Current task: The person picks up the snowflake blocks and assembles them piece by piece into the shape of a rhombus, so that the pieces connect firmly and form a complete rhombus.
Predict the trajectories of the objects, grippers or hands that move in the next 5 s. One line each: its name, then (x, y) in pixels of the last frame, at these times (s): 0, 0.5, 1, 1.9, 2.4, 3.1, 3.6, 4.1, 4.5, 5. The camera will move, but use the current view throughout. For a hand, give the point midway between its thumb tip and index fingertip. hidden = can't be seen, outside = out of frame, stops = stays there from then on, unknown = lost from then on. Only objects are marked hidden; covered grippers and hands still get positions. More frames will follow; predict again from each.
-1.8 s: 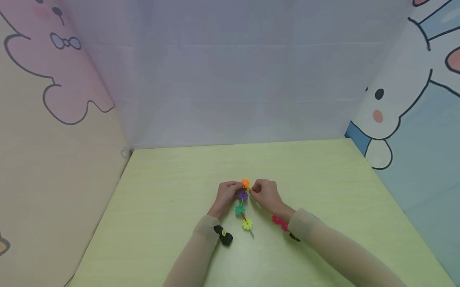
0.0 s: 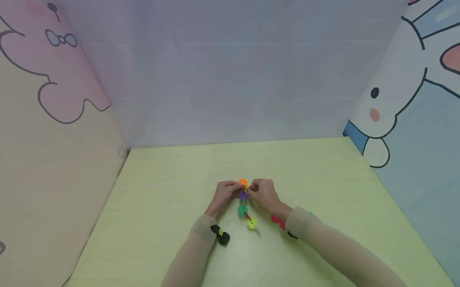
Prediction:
white snowflake block: hidden hidden hidden (298, 213) (298, 213) (297, 211) (297, 211) (296, 210) (288, 204) (264, 200)
right hand: (247, 191) (249, 192) (249, 194) (281, 196) (293, 207) (295, 209) (295, 209) (295, 210) (288, 202) (264, 198)

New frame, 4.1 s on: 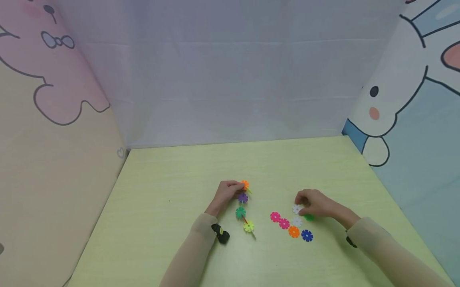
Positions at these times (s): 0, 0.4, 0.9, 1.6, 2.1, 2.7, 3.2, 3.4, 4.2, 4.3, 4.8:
white snowflake block: (297, 209) (289, 203) (264, 199) (255, 195) stops
right hand: (295, 210) (288, 201) (264, 197) (255, 195) stops

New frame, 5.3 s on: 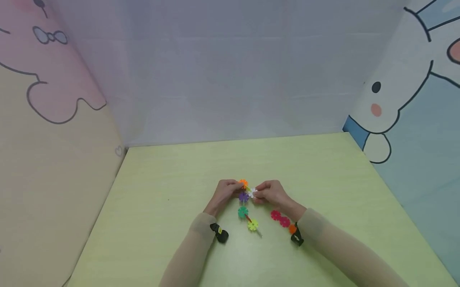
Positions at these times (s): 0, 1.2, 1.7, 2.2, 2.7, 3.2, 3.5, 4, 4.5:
multicolored snowflake block chain: (244, 205) (245, 206) (240, 207) (238, 207) (234, 202) (233, 202) (233, 202) (236, 202) (238, 203)
white snowflake block: (252, 193) (251, 192) (245, 193) (242, 193) (237, 188) stops
pink snowflake block: (276, 215) (276, 215) (276, 215) (276, 215) (276, 215) (274, 211) (275, 208) (272, 196) (257, 190)
left hand: (243, 187) (246, 187) (243, 191) (240, 190) (234, 187) stops
right hand: (253, 192) (253, 190) (247, 190) (258, 191) (271, 208) (271, 212) (272, 208) (270, 193) (257, 188)

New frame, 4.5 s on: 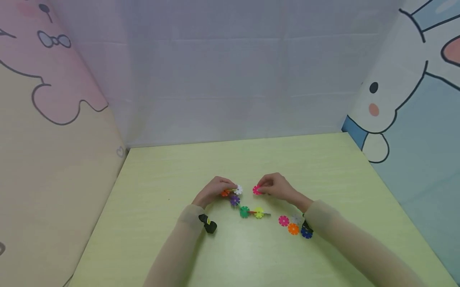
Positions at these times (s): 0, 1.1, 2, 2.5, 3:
pink snowflake block: (257, 191) (249, 188) (245, 188) stops
right hand: (256, 189) (249, 189) (245, 190) stops

